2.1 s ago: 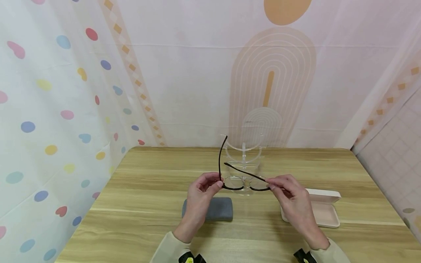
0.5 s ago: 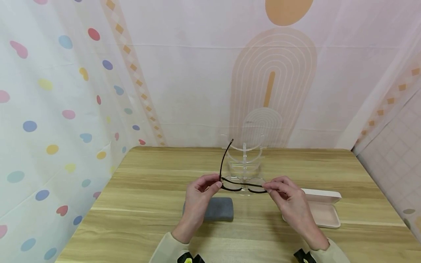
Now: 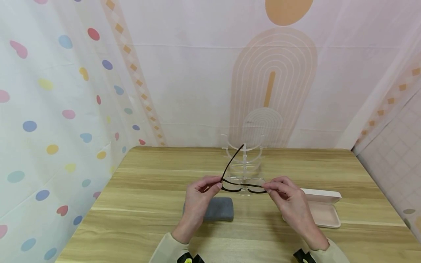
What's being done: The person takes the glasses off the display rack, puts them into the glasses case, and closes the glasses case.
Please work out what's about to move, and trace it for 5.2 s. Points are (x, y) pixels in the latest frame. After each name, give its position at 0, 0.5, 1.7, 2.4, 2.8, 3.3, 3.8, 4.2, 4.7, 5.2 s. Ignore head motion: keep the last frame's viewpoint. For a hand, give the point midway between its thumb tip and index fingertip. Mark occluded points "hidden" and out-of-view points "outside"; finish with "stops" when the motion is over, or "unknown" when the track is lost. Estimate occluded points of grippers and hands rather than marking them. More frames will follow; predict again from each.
black half-rim eyeglasses: (245, 188) (245, 189) (246, 190) (245, 192) (245, 191) (246, 188) (247, 189) (251, 191) (258, 193) (263, 194)
left hand: (213, 181) (214, 182) (217, 187) (218, 191) (217, 189) (216, 189) (216, 187) (220, 189) (227, 189) (231, 190)
right hand: (254, 187) (255, 187) (256, 186) (255, 185) (254, 187) (257, 187) (257, 187) (263, 188) (271, 188) (276, 189)

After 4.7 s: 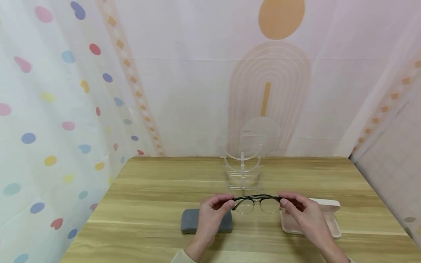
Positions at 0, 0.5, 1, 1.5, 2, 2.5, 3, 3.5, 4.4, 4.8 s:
black half-rim eyeglasses: (257, 202) (262, 203) (271, 204) (280, 205) (289, 206) (297, 207) (304, 210) (309, 212) (310, 217) (309, 218)
left hand: (225, 198) (230, 199) (238, 199) (246, 200) (255, 202) (261, 203) (268, 205) (274, 206) (275, 211) (275, 212)
right hand: (270, 197) (275, 198) (283, 198) (292, 199) (301, 202) (308, 204) (315, 205) (321, 209) (322, 215) (320, 215)

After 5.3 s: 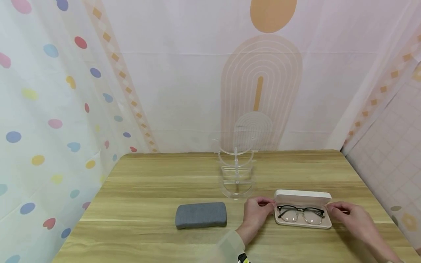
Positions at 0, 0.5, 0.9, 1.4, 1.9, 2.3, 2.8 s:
left hand: (265, 203) (262, 192) (269, 191) (271, 195) (271, 205) (272, 209) (272, 213)
right hand: (317, 205) (319, 192) (314, 191) (311, 198) (313, 207) (313, 210) (313, 212)

